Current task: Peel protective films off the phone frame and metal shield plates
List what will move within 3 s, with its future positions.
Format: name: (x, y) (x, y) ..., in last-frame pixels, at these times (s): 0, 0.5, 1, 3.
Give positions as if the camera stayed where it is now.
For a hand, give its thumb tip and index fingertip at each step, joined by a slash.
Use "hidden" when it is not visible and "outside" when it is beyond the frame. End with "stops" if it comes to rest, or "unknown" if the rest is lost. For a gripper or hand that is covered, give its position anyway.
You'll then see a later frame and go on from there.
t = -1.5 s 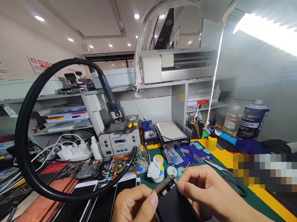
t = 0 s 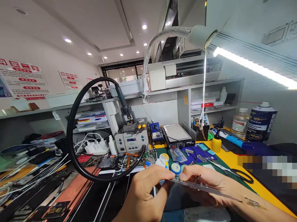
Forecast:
metal shield plate with black backing: (204, 189) (174, 155) (175, 160) (175, 160)
left hand: (171, 181)/(180, 180) (164, 170)/(167, 180) (170, 174)/(172, 184) (165, 184)/(169, 194)
right hand: (180, 178)/(191, 188) (183, 174)/(177, 173) (178, 168)/(174, 177) (177, 173)/(179, 178)

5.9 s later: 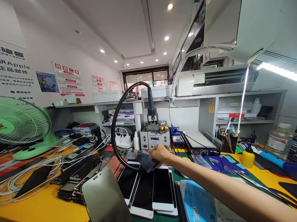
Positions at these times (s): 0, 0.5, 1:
right hand: (147, 153)/(148, 153) (165, 151)/(165, 153) (214, 179)/(210, 181)

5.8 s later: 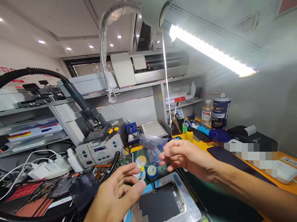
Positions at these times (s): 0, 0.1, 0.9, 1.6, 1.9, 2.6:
clear protective film: (152, 150) (145, 147) (124, 153) (119, 165) (119, 160) (117, 160)
black-handled scissors: hidden hidden (200, 163) (210, 168) (217, 172) (154, 168)
left hand: (144, 174)/(142, 165) (144, 162)/(145, 157) (124, 159)/(126, 158) (125, 168)/(131, 160) (124, 158)/(129, 156) (123, 161)/(124, 157)
right hand: (164, 155)/(166, 154) (156, 154)/(159, 155) (206, 162)/(207, 163) unknown

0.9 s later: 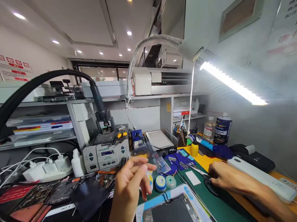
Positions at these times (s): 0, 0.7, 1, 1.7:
clear protective film: (145, 157) (143, 168) (141, 164) (138, 163)
black-handled scissors: (207, 177) (219, 181) (228, 185) (175, 175)
left hand: (147, 163)/(146, 162) (151, 170)/(153, 165) (148, 162)/(148, 161) (144, 165)/(145, 161)

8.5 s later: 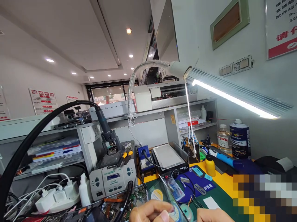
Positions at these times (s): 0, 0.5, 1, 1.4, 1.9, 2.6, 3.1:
clear protective film: hidden hidden (147, 203) (138, 201) hidden hidden (140, 201)
black-handled scissors: hidden hidden (191, 195) (212, 174) (209, 183) (214, 185) (209, 190)

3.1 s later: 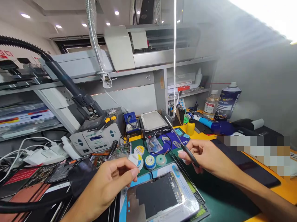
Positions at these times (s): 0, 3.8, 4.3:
metal shield plate with black backing: (157, 196) hidden (157, 190)
black-handled scissors: (182, 146) (188, 149) (188, 149)
right hand: (178, 155)/(190, 159) (168, 169)/(173, 175) (163, 187)/(165, 189)

